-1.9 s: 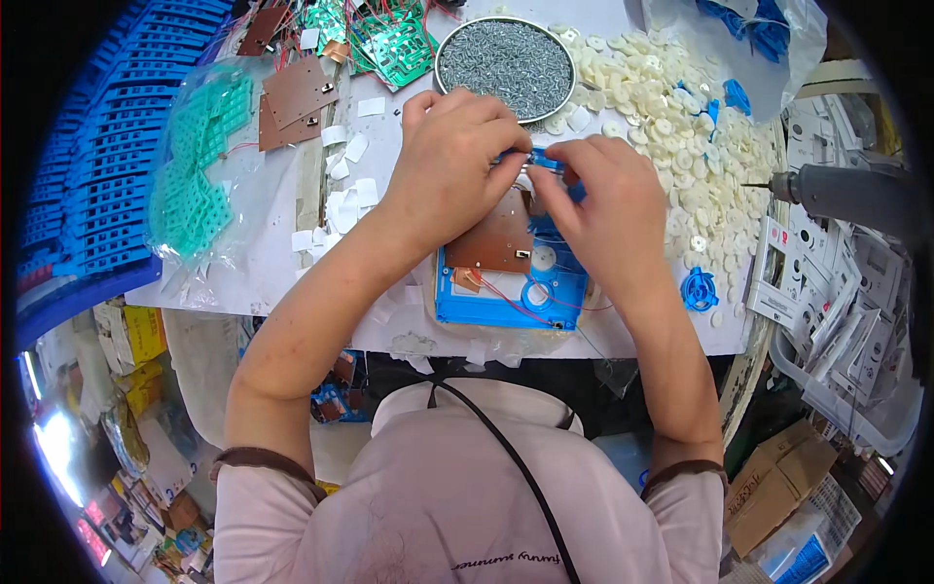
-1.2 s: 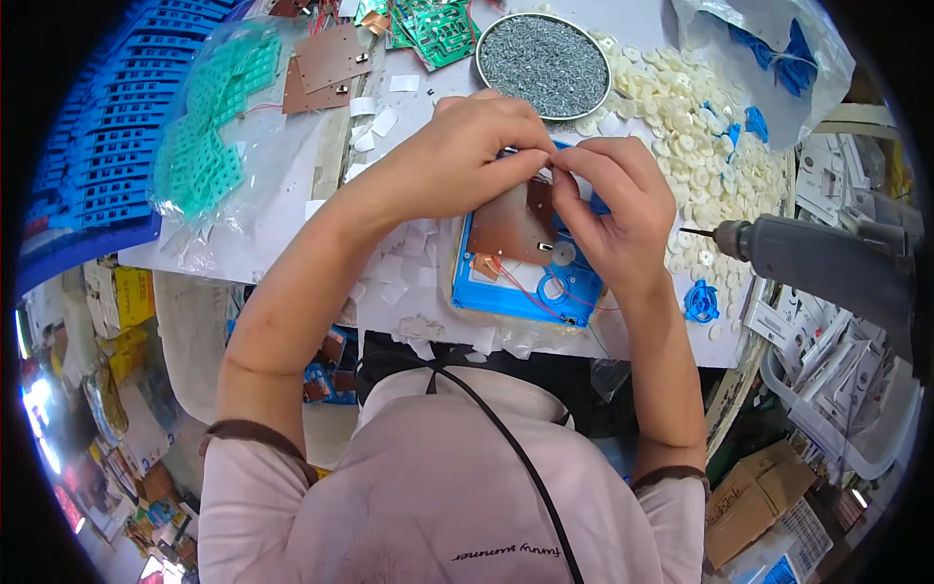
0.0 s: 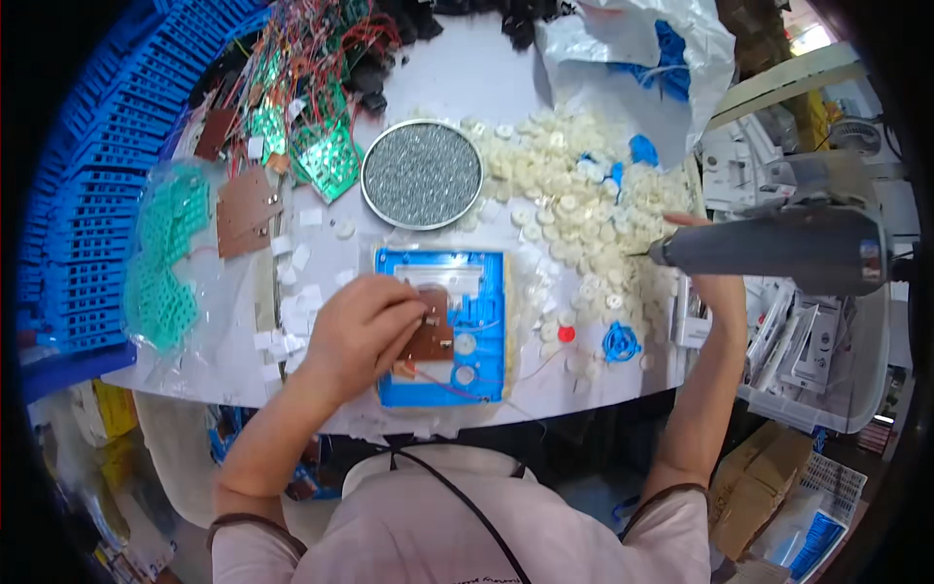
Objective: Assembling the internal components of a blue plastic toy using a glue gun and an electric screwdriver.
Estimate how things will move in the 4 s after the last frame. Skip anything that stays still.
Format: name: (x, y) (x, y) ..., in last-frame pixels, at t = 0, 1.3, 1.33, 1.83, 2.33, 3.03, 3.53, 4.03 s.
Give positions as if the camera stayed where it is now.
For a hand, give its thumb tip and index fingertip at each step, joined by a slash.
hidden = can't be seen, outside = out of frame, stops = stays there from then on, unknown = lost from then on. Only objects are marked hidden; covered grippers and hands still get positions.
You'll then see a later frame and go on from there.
black plastic module: hidden (734, 323) (734, 323) (386, 316) (430, 325) (420, 317) (428, 311) (434, 312)
small black component with thin wires: (430, 310) (404, 288) (406, 287) (384, 271) (404, 276) hidden hidden hidden
left hand: (411, 323)/(417, 308) (404, 303)/(410, 286) (400, 302)/(406, 287) (380, 283)/(392, 275) (390, 285)/(394, 276) (401, 304)/(393, 296) (392, 324)/(384, 316) (393, 326)/(386, 318)
right hand: (665, 236)/(663, 211) (755, 251)/(750, 217) (766, 302)/(761, 263) (407, 325)/(388, 267) (462, 350)/(452, 296) (458, 335)/(452, 284) (457, 338)/(448, 289) (456, 334)/(443, 293)

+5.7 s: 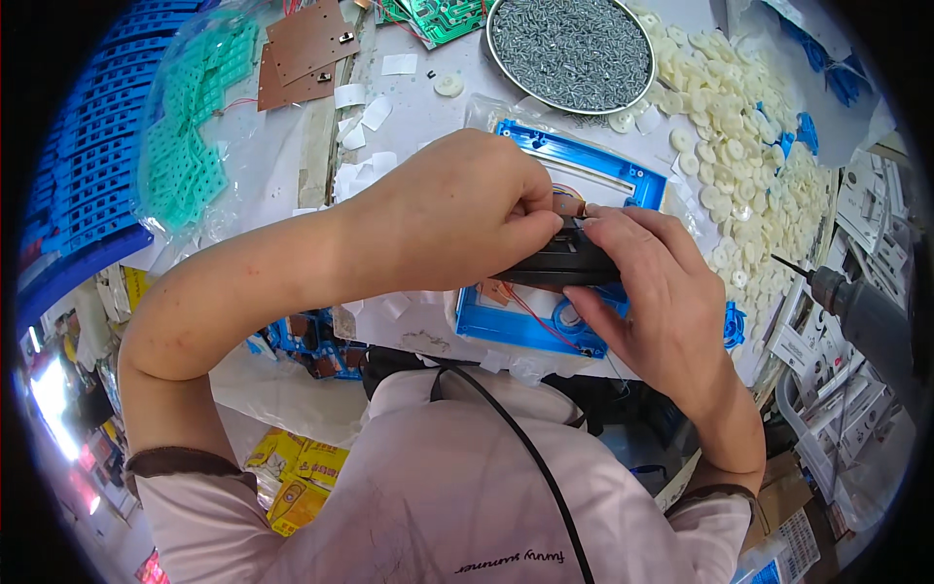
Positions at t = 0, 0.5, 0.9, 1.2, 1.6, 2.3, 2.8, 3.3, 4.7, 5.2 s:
black plastic module: (562, 258) (567, 255) (567, 255) (567, 255) (567, 255) (567, 255) (569, 250) (565, 251) (588, 172) (597, 177)
gray electric screwdriver: (880, 324) (880, 324) (880, 315) (877, 308) (809, 481) (796, 478) (809, 390) (778, 416) (893, 417) (893, 417)
left hand: (548, 219)/(517, 221) (589, 59)/(571, 57) (602, 54)/(584, 47) (607, 57)/(566, 57) (545, 317)/(567, 308) (543, 318)/(543, 268) (529, 280)/(550, 228) (536, 279)/(552, 230) (526, 210)/(505, 118) (551, 265)/(541, 165)
right hand: (589, 288)/(595, 223) (687, 355)/(719, 293) unknown

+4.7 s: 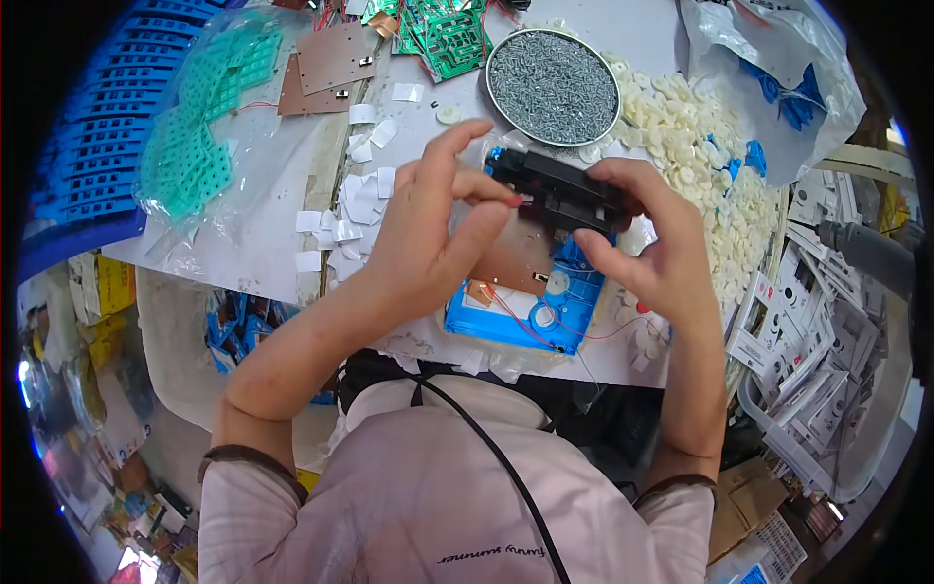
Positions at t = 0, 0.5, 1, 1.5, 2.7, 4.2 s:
blue plastic toy casing: (536, 251) (536, 251) (536, 251) (536, 251) (536, 251) (360, 204)
black plastic module: (562, 193) (569, 196) (566, 190) (564, 191) (595, 199) (263, 141)
gray electric screwdriver: (883, 251) (883, 251) (883, 251) (883, 251) (801, 289) (843, 226)
left hand: (513, 219)/(500, 145) (530, 270)/(526, 185) (524, 262)/(537, 189) (522, 263)/(541, 200) (579, 244)/(590, 236) (303, 209)/(278, 64)
right hand: (580, 238)/(590, 182) (594, 219)/(596, 174) (591, 211)/(600, 170) (582, 225)/(586, 187) (814, 383)/(840, 242) (855, 213)/(848, 150)

